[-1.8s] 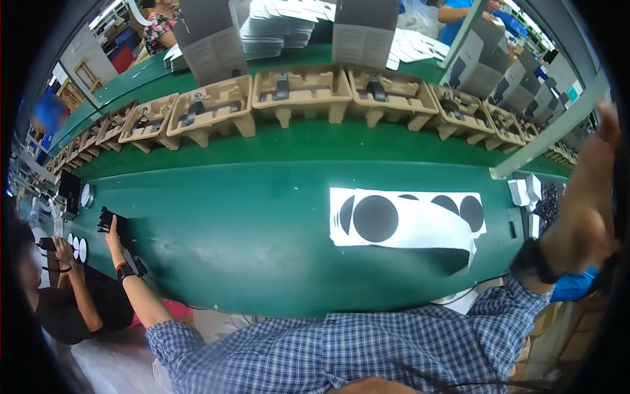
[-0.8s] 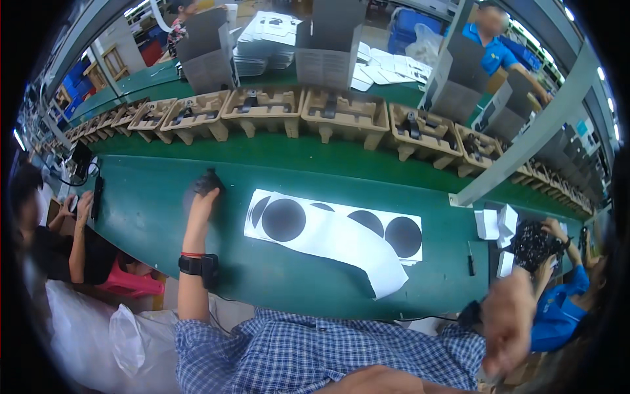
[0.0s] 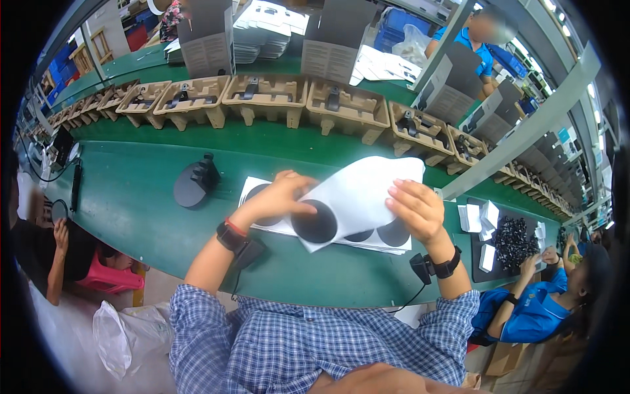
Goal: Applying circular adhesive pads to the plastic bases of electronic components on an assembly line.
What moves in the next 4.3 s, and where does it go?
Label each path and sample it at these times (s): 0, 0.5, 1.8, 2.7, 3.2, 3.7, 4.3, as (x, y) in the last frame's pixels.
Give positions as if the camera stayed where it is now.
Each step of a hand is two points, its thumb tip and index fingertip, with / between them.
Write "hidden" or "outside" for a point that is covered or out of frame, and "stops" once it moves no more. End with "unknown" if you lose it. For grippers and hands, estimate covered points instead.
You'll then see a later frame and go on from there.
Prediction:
black stand with round base: (195, 181) (195, 181) (195, 181) (185, 184) (320, 186) (328, 188) (338, 189)
black round adhesive pad: (314, 222) (332, 225) (337, 222) (387, 213) (346, 197) (340, 203) (341, 200)
white backing sheet: (359, 197) (340, 187) (325, 204) (367, 234) stops
left hand: (313, 212)/(314, 185) (330, 215)/(332, 210) (318, 229)/(313, 212) (194, 199)/(179, 165) (295, 154)/(328, 147) unknown
right hand: (398, 203)/(387, 196) (346, 222)/(344, 195) (353, 234)/(351, 230) (414, 213)/(420, 207) (381, 187)/(376, 184) (374, 190)/(368, 189) (373, 188)/(369, 188)

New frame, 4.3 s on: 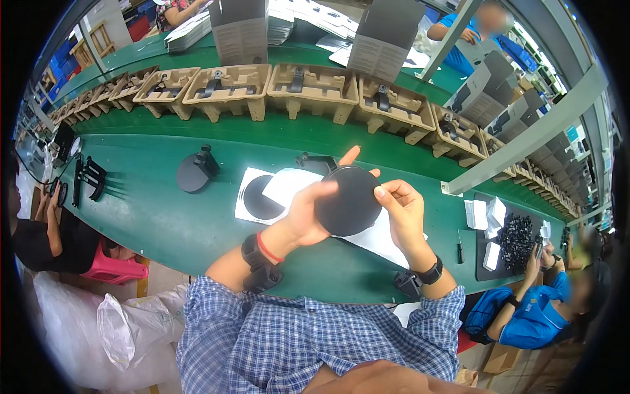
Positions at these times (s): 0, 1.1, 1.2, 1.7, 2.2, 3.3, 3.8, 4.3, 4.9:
black stand with round base: (345, 197) (437, 97) (440, 104) (432, 114) hidden hidden hidden hidden hidden
black round adhesive pad: (348, 201) (437, 104) (440, 109) hidden hidden hidden hidden hidden hidden
white backing sheet: (369, 236) (369, 236) (369, 236) (333, 206) (450, 242) (423, 301) (423, 301) hidden hidden
left hand: (333, 176)/(357, 153) (307, 203)/(310, 184) (293, 207)/(292, 176) (276, 202)/(279, 181) (400, 235)/(409, 220) (357, 204)/(357, 196) (308, 198)/(310, 193) (297, 205)/(300, 201) (330, 210)/(333, 204)
right hand: (381, 190)/(377, 190) (440, 98)/(449, 117) (443, 100)/(451, 117) (430, 114)/(439, 115) (465, 248)/(460, 236) (486, 266)/(483, 270) (516, 200)/(520, 195) unknown

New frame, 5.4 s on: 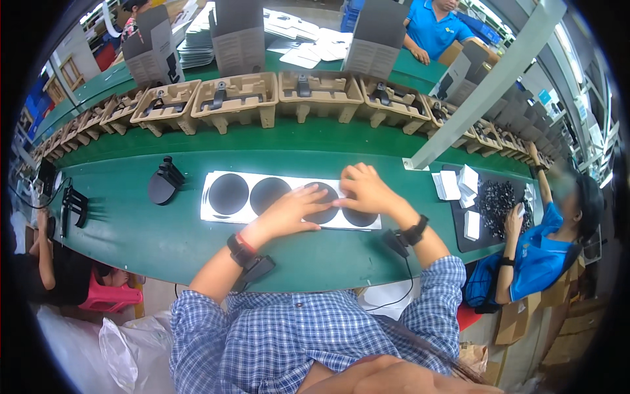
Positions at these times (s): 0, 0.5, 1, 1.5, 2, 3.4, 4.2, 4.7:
black stand with round base: (164, 184) (164, 184) (165, 185) (255, 171) (282, 175) (276, 172) (302, 117) (378, 89)
black round adhesive pad: (360, 210) (404, 168) (363, 182) (324, 175) (316, 186) (303, 187) (325, 131) (388, 98)
left hand: (317, 229)/(329, 206) (263, 208)/(256, 201) (173, 203)/(153, 171) (244, 154)/(271, 136) (272, 147)/(302, 146) (289, 179)/(298, 146) (288, 170)/(308, 173) (202, 193)/(215, 197)
right hand: (342, 205)/(352, 195) (422, 171)/(429, 155) (375, 176)/(378, 168) (337, 155)/(334, 154) (330, 162)/(326, 162) (317, 169)/(322, 159) (330, 136)/(356, 141) (382, 93)/(398, 95)

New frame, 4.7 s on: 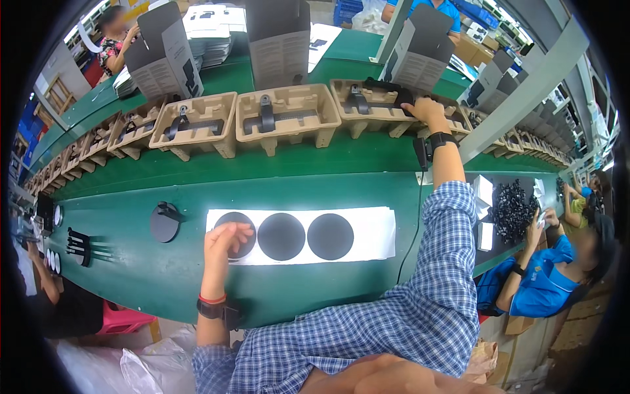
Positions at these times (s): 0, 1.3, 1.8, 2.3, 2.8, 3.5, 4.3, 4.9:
black stand with round base: (165, 223) (165, 223) (159, 220) (190, 195) (274, 217) (272, 217) (271, 216) (246, 213)
black round adhesive pad: (331, 236) (316, 261) (421, 217) (303, 241) (270, 226) (268, 224) (263, 224) (227, 224)
left hand: (233, 226)/(247, 228) (289, 251)/(278, 210) (183, 216)/(178, 218) (149, 188)/(167, 163) (249, 177)/(286, 164) (255, 181)/(291, 167) (275, 201)/(290, 169) (238, 191)/(264, 169)
right hand: (405, 102)/(419, 103) (320, 235)/(325, 219) (450, 199)/(457, 190) (350, 202)/(353, 193) (322, 186)/(318, 188) (318, 190)/(315, 191) (310, 194)/(315, 189) (285, 239)/(316, 228)

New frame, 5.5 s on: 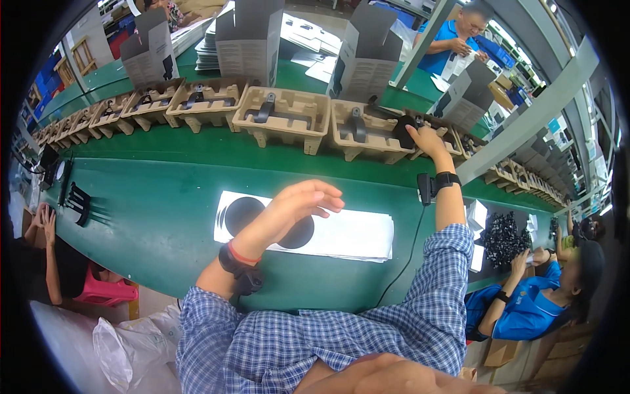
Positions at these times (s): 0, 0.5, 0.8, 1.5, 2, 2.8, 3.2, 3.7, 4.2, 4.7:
black round adhesive pad: (297, 231) (297, 231) (297, 231) (297, 231) (297, 231) (297, 231) (297, 231) (299, 222) (383, 178) (365, 177)
white backing sheet: (315, 230) (315, 230) (315, 230) (315, 230) (315, 230) (315, 230) (315, 230) (275, 227) (257, 236) (257, 236)
stack of black stands: (79, 202) (79, 202) (79, 202) (79, 202) (70, 197) (137, 202) (158, 211) stops
black stand with round base: hidden hidden hidden hidden hidden (134, 197) (144, 206) (144, 206) (145, 211) (110, 228)
left hand: (319, 193)/(338, 194) (321, 200)/(338, 202) (319, 213)/(334, 216) (84, 222)/(72, 230) (77, 197)/(73, 195) (148, 220)/(142, 194) (202, 244)/(182, 219) (245, 245)/(225, 206) (150, 224)/(145, 209) (127, 240)/(124, 211)
right hand: (407, 125)/(420, 137) (401, 130)/(405, 120) (396, 134)/(407, 128) (383, 202)/(386, 200) (413, 242)/(418, 247) (240, 195)/(246, 191) (235, 221)/(241, 212) (301, 222)/(295, 202) (390, 186)/(399, 177) (372, 184)/(380, 172)

